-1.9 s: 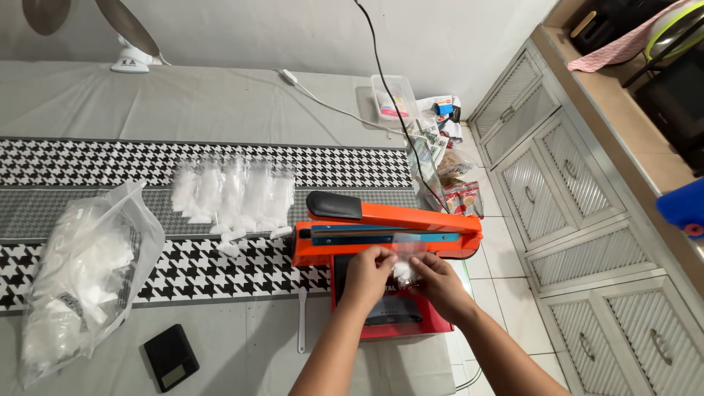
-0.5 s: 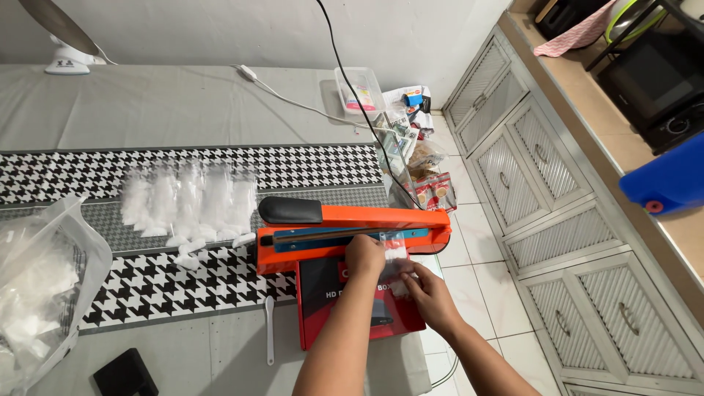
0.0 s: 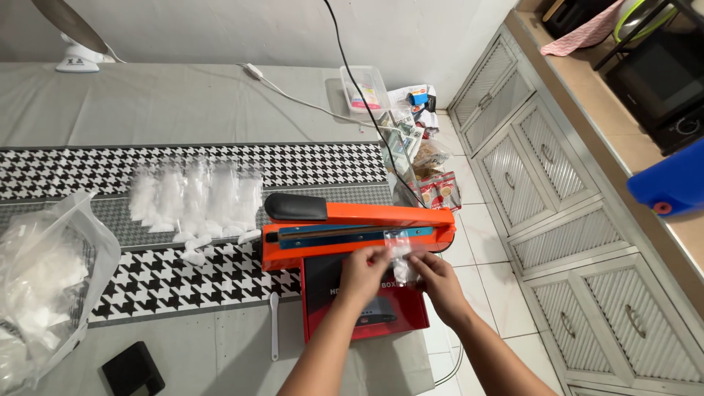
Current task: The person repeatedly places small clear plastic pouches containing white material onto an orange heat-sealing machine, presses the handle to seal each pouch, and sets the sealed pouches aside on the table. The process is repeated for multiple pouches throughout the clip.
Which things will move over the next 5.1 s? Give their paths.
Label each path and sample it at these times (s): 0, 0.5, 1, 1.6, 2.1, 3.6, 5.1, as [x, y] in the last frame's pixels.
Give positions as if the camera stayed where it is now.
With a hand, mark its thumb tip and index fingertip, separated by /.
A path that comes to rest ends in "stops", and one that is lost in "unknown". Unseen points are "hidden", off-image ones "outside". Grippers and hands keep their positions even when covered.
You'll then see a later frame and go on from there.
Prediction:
small clear pouch of white material: [400, 267] [395, 265] [376, 251] [370, 248] stops
small clear pouch of white material: hidden hidden hidden hidden hidden [347, 292] [314, 252]
left hand: [386, 249]/[384, 250] [379, 254]/[376, 255] [366, 247]/[362, 251] [357, 244]/[356, 247] [351, 244]/[347, 252] [333, 247]/[332, 253] [308, 246]/[307, 252]
right hand: [414, 259]/[405, 262] [412, 255]/[402, 257] [416, 262]/[405, 263] [388, 280]/[380, 270] [392, 273]/[383, 271] [354, 282]/[346, 280] [323, 296]/[318, 277]

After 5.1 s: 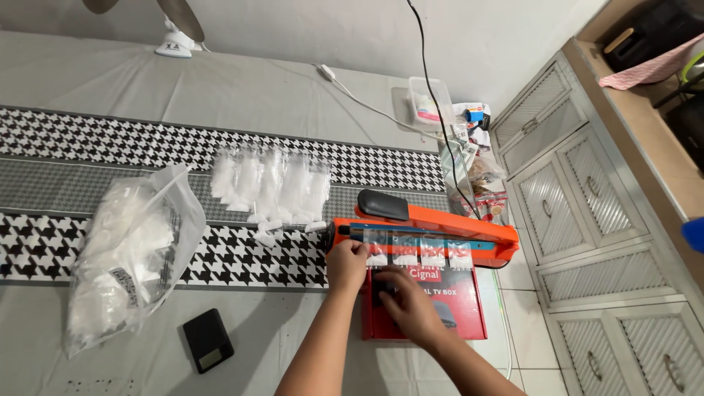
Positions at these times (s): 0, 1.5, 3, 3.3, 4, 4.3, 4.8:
left hand: [367, 245]/[363, 250] [306, 243]/[303, 244] [413, 171]/[401, 164] [396, 189]/[383, 188] [393, 200]/[385, 207] stops
right hand: [383, 295]/[379, 276] [378, 300]/[374, 289] [375, 208]/[404, 176] [382, 211]/[389, 195] [390, 209]/[379, 205] [378, 213]/[376, 207] [375, 220]/[382, 215]

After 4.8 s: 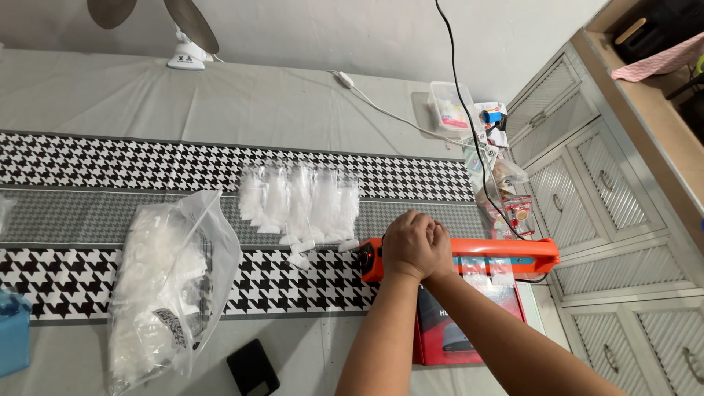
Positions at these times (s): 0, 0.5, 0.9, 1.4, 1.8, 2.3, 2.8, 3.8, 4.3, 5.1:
small clear pouch of white material: hidden hidden hidden hidden hidden hidden hidden [424, 281] [479, 321] [485, 333]
left hand: [436, 227]/[429, 229] [437, 227]/[429, 229] [436, 227]/[428, 231] [437, 226]/[428, 231] [360, 221]/[354, 223] [301, 234]/[277, 230] [295, 232]/[289, 233] [410, 246]/[402, 255] [456, 305]/[449, 302] [411, 270]/[394, 271]
right hand: [409, 238]/[415, 232] [408, 238]/[414, 233] [409, 237]/[416, 232] [405, 238]/[414, 231] [415, 214]/[410, 211] [357, 312]/[345, 303] [352, 319]/[346, 313] [425, 277]/[411, 277] [482, 300]/[483, 301] [496, 296]/[492, 293]

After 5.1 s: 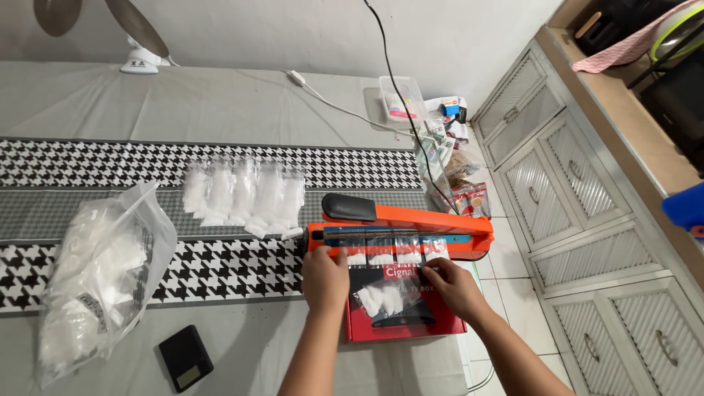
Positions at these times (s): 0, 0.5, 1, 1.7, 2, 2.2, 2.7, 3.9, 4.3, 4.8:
small clear pouch of white material: [436, 250] [436, 250] [436, 250] [434, 248] [436, 251] [431, 252] [354, 259] hidden hidden hidden
small clear pouch of white material: [408, 251] [408, 251] [408, 251] [409, 252] [414, 251] [430, 252] [355, 259] hidden hidden hidden
small clear pouch of white material: [381, 252] [381, 252] [384, 254] [406, 255] [415, 253] [430, 254] [353, 259] hidden hidden hidden
small clear pouch of white material: [355, 253] [369, 254] [381, 256] [405, 258] [414, 254] [429, 256] [356, 258] hidden hidden hidden
left hand: [342, 249]/[328, 251] [358, 236]/[356, 243] [376, 244]/[367, 249] [397, 248]/[387, 250] [410, 241]/[400, 244] [417, 243]/[409, 245] [343, 256]/[340, 261] [176, 289]/[166, 266] [371, 296]/[363, 277] [397, 283]/[393, 278]
right hand: [426, 270]/[426, 269] [414, 276]/[412, 270] [427, 270]/[425, 267] [446, 239]/[442, 244] [446, 242]/[442, 247] [447, 246]/[441, 251] [364, 253]/[365, 244] [260, 249]/[255, 247] [391, 237]/[383, 232] [439, 252]/[430, 245]

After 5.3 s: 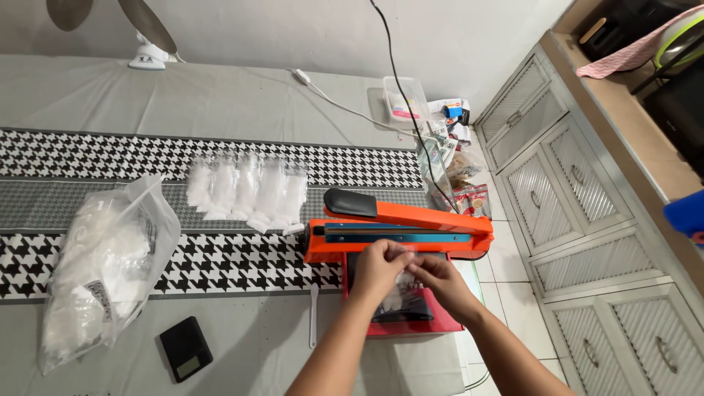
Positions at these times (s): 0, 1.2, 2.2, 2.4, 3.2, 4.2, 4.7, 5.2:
small clear pouch of white material: [403, 275] [435, 247] stops
small clear pouch of white material: hidden hidden hidden hidden [422, 274] [410, 250] stops
left hand: [409, 255]/[402, 255] [422, 242]/[417, 244] [401, 292]/[387, 266] [399, 290]/[394, 281] [421, 259]/[411, 258] [397, 244]/[396, 247] [400, 238]/[393, 245] [399, 239]/[395, 245]
right hand: [412, 269]/[403, 267] [436, 282]/[434, 269] [432, 278]/[428, 269] [426, 278]/[421, 267] [428, 263]/[422, 266] [432, 275]/[427, 276] [422, 278]/[420, 279] [422, 277]/[419, 280]

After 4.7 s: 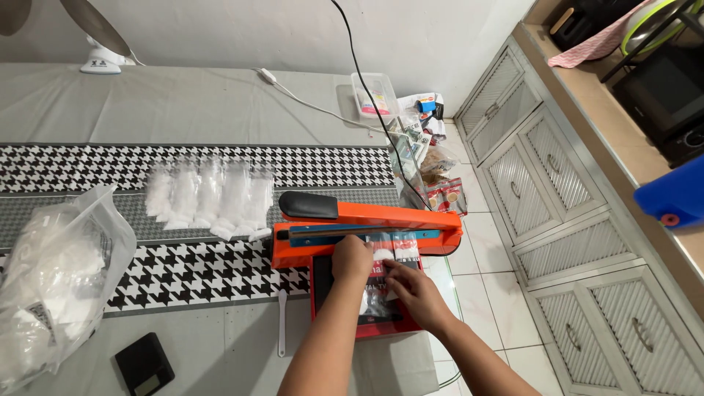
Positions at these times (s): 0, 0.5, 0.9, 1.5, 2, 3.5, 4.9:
small clear pouch of white material: hidden hidden [374, 273] [356, 258] [354, 255] stops
small clear pouch of white material: hidden hidden [363, 304] [363, 304] [363, 304] [348, 287] [332, 252]
left hand: [370, 242]/[365, 249] [370, 243]/[366, 249] [372, 251]/[366, 254] [348, 247]/[345, 253] [344, 248]/[341, 255] [339, 273]/[336, 274] [318, 247]/[319, 254]
right hand: [391, 282]/[389, 283] [391, 281]/[389, 284] [393, 274]/[388, 276] [366, 291]/[361, 278] [361, 294]/[358, 279] [359, 275]/[360, 253] [331, 298]/[326, 281]

